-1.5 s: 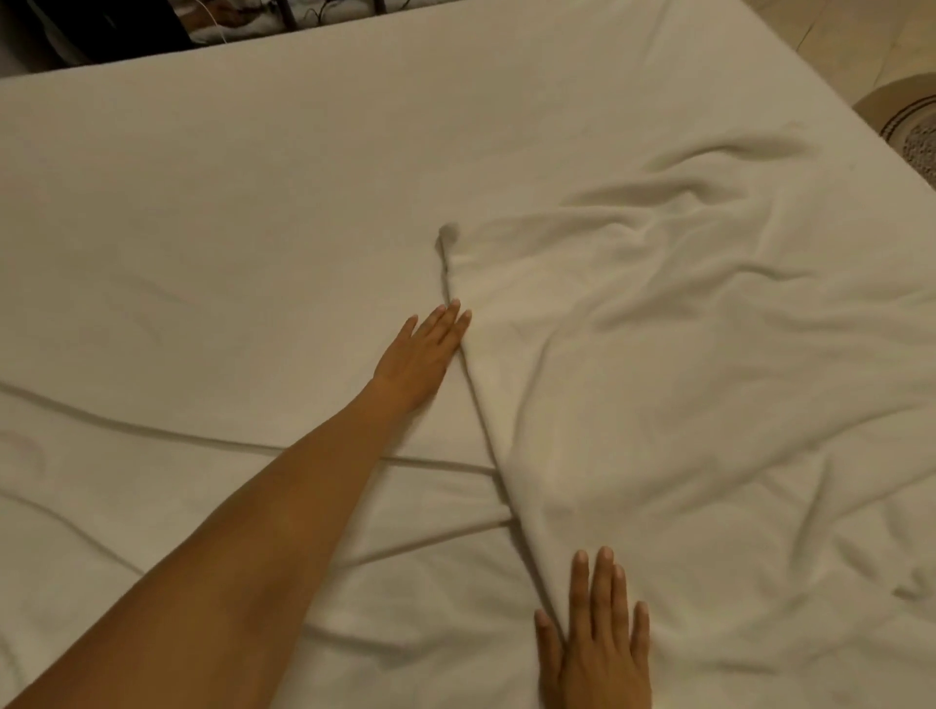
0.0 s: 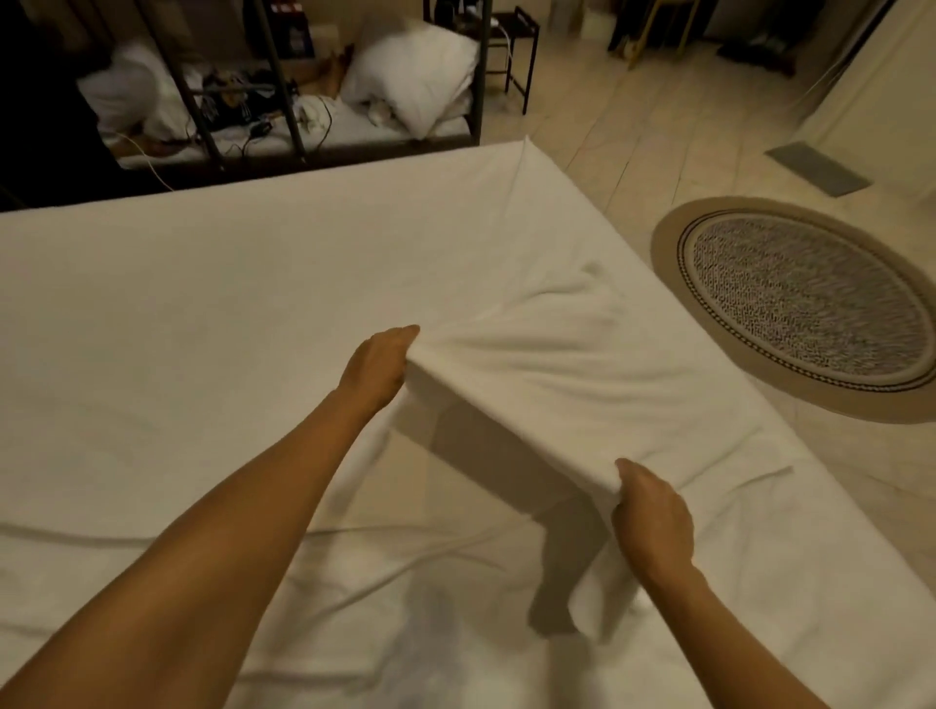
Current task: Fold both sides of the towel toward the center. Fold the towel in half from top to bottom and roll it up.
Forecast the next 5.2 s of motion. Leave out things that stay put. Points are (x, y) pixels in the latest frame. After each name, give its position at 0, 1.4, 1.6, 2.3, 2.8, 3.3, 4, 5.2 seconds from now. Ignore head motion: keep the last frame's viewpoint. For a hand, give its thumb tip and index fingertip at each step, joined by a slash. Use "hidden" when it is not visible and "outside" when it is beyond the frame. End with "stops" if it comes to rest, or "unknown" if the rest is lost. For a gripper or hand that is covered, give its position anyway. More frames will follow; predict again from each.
white towel: (570, 402) (452, 363) (445, 407) (381, 338) outside (364, 373) (379, 420) (435, 516)
left hand: (394, 350)/(415, 330) outside outside (9, 207)/(31, 205) outside (181, 583)/(211, 501) (243, 626)/(229, 569) outside
right hand: (632, 496)/(621, 463) (698, 105)/(693, 113) (661, 149)/(654, 146) (532, 120)/(531, 112) outside (560, 402)/(531, 411) (551, 485)/(535, 442) (694, 603)/(651, 571)

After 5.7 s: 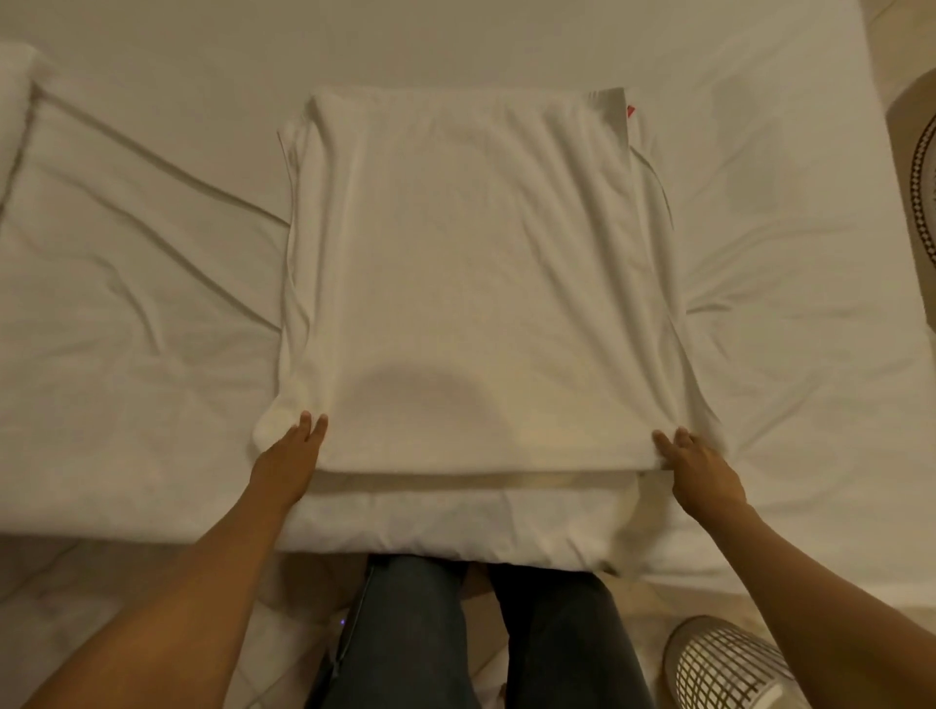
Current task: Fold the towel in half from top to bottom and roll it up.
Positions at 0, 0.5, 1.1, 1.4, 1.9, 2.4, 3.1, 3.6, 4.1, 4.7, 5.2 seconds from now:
white towel: (483, 285) (480, 287) (481, 283) (477, 274) (475, 241) (484, 139) (487, 171) (487, 171) (487, 163) (485, 283) (490, 331)
left hand: (299, 449)/(319, 408) (338, 472)/(350, 409) (321, 453)/(332, 413) (300, 454)/(320, 437) (285, 286)/(297, 254) (289, 8)/outside (390, 134)/(371, 106) (397, 211)/(373, 199) (342, 218)/(352, 175) (292, 374)/(330, 331) (333, 435)/(345, 385)
right hand: (689, 470)/(660, 427) (640, 474)/(630, 403) (656, 446)/(631, 401) (671, 423)/(643, 382) (688, 300)/(663, 262) (655, 26)/outside (558, 125)/(571, 98) (558, 210)/(570, 181) (589, 224)/(584, 176) (647, 373)/(612, 315) (602, 426)/(610, 369)

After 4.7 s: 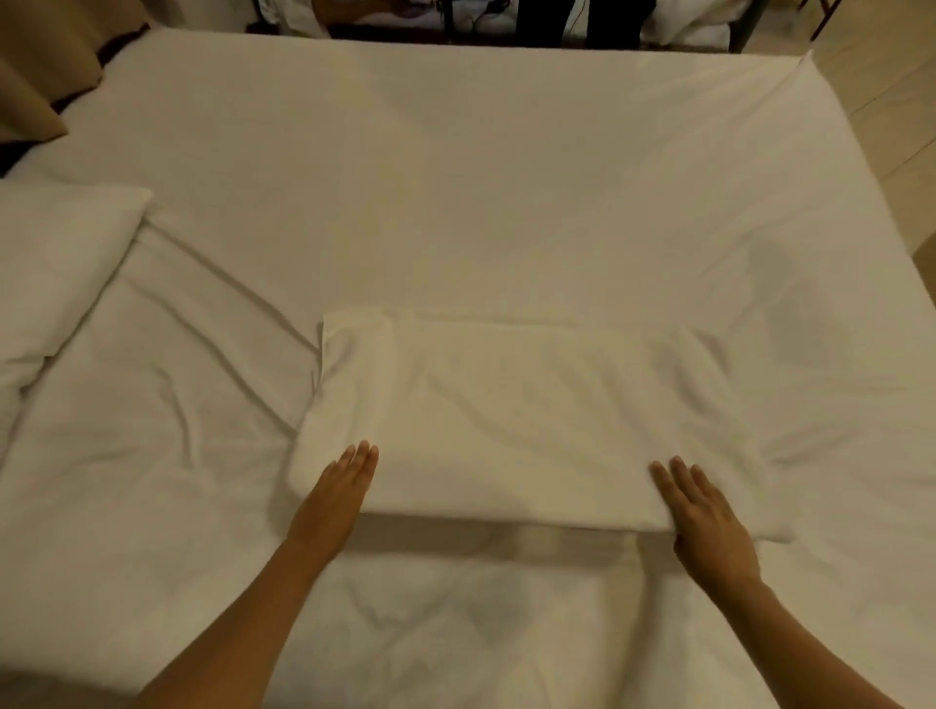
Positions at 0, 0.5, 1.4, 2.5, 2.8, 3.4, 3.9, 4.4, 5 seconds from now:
white towel: (526, 424) (529, 473) (518, 470) (518, 470) (598, 488) (597, 490) (585, 495) (503, 486) (398, 454)
left hand: (321, 511)/(365, 465) (352, 583)/(372, 523) (619, 435)/(634, 396) (662, 425)/(734, 384) (657, 422)/(734, 401) (666, 416)/(684, 407) (647, 424)/(676, 408) (590, 373)/(608, 384) (299, 375)/(343, 385)
right hand: (707, 545)/(663, 472) (656, 602)/(662, 532) (706, 541)/(759, 529) (693, 517)/(770, 521) (697, 514)/(768, 520) (690, 521)/(747, 528) (696, 548)/(701, 546) (612, 546)/(652, 506) (298, 583)/(339, 527)

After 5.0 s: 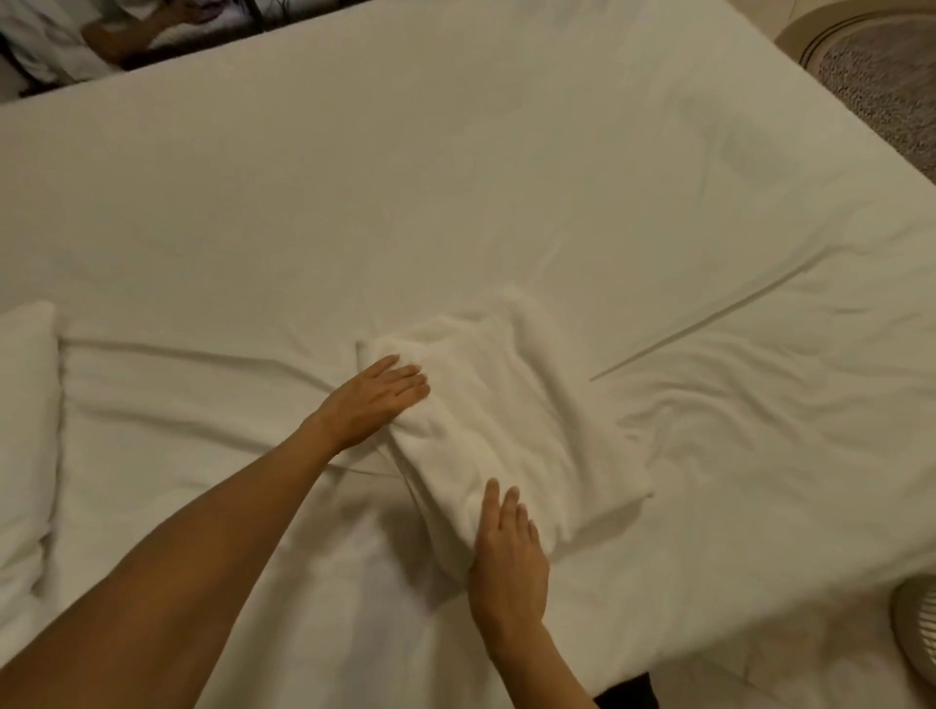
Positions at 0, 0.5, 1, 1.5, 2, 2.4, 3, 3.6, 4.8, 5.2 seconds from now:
white towel: (505, 424) (475, 443) (471, 447) (471, 447) (471, 447) (498, 461) (567, 385) (564, 397) (541, 446) (541, 446)
left hand: (358, 404)/(406, 392) (393, 405)/(398, 378) (420, 429)/(410, 377) (465, 413)/(456, 358) (518, 444)/(507, 388) (518, 398)/(558, 322) (541, 287)/(554, 269) (484, 370)/(504, 343) (538, 443)/(516, 393) (536, 448)/(515, 397)
right hand: (489, 589)/(491, 519) (454, 513)/(474, 469) (459, 509)/(478, 462) (561, 462)/(588, 431) (573, 449)/(606, 425) (569, 465)/(591, 459) (667, 351)/(667, 334) (662, 453)/(648, 396) (610, 470)/(625, 424) (602, 473)/(615, 430)

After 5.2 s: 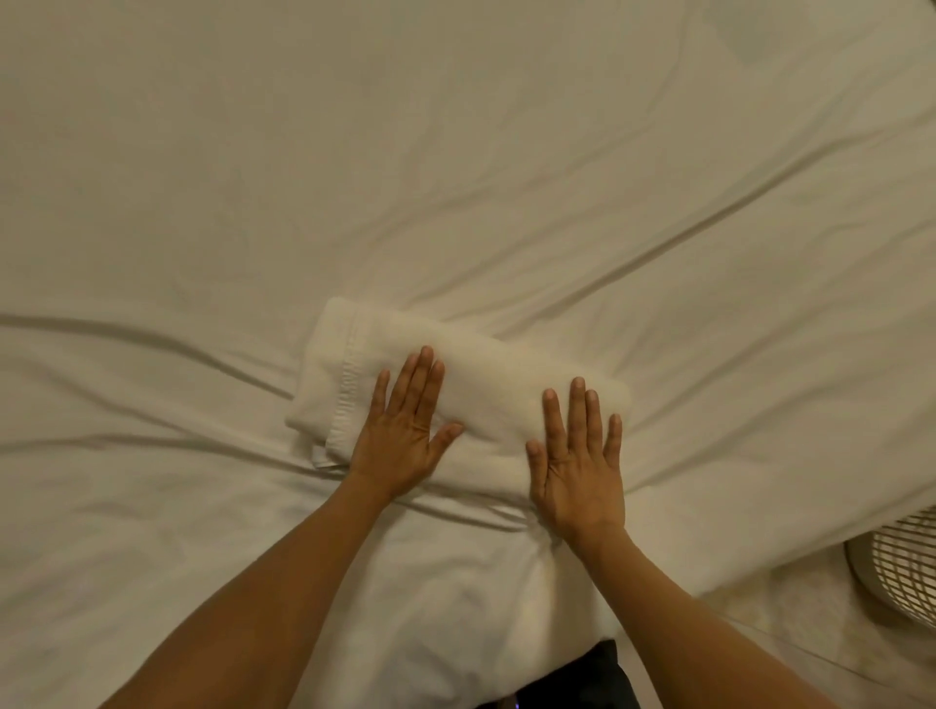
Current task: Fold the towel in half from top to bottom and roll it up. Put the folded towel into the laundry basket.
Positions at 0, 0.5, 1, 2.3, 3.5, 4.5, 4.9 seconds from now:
white towel: (468, 409) (468, 409) (459, 408) (455, 370) (794, 405) outside outside
left hand: (458, 417)/(433, 357) (474, 403)/(443, 348) (553, 427)/(559, 360) (474, 351)/(555, 249) (853, 433)/(878, 327) outside outside
right hand: (538, 441)/(554, 391) (582, 440)/(648, 404) (570, 449)/(590, 456) (530, 387)/(548, 335) outside outside outside

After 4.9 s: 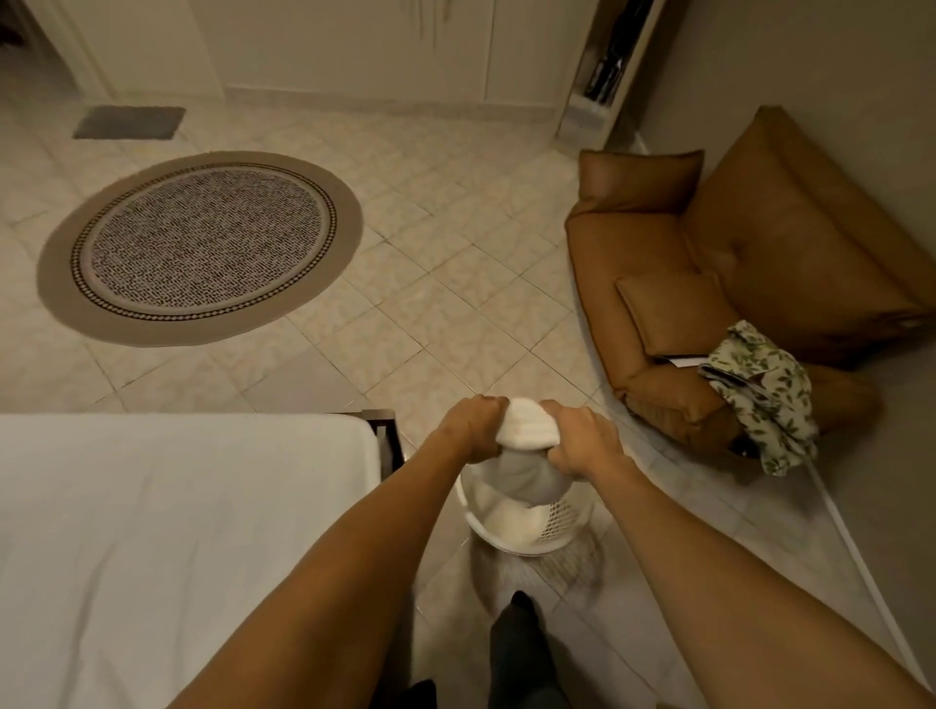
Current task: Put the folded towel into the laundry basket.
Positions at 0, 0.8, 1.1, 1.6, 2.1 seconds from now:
white towel: (526, 446) (535, 443) (525, 458) (525, 468) (522, 459)
left hand: (501, 446)/(502, 411) (523, 449)/(521, 423) (514, 465)/(512, 438) (513, 473)/(512, 451) (506, 451)/(508, 424)
right hand: (552, 447)/(540, 401) (552, 454)/(544, 422) (543, 471)/(534, 441) (538, 480)/(533, 451) (535, 457)/(529, 430)

